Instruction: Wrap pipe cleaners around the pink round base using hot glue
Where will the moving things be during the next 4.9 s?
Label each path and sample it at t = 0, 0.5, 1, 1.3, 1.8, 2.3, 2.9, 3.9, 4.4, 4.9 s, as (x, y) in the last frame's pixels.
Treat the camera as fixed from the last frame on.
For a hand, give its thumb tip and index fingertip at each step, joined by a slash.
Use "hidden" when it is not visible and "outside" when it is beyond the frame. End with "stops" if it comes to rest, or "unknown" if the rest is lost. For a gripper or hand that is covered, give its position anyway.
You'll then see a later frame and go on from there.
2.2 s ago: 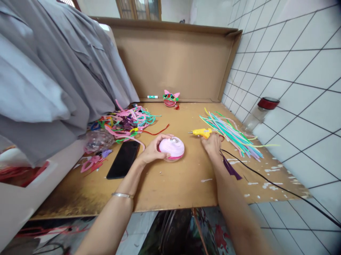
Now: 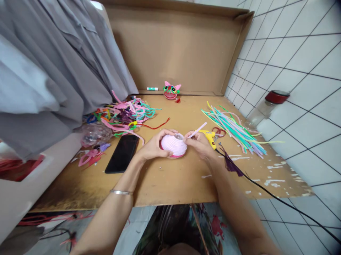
left hand: (173, 156)/(174, 138) (173, 155)/(174, 139) (172, 137)/(173, 139) (174, 139)/(171, 139) (174, 141)/(172, 139) (174, 140)/(172, 138) (174, 141)/(172, 138) (174, 141)/(172, 138) (171, 140)/(172, 138) (169, 139)/(172, 138)
right hand: (183, 140)/(185, 141) (184, 142)/(185, 142) (182, 143)/(184, 143) (182, 143)/(183, 144) (182, 144)/(183, 144) (181, 143)/(183, 144) (181, 144)/(183, 144) (177, 143)/(184, 144) stops

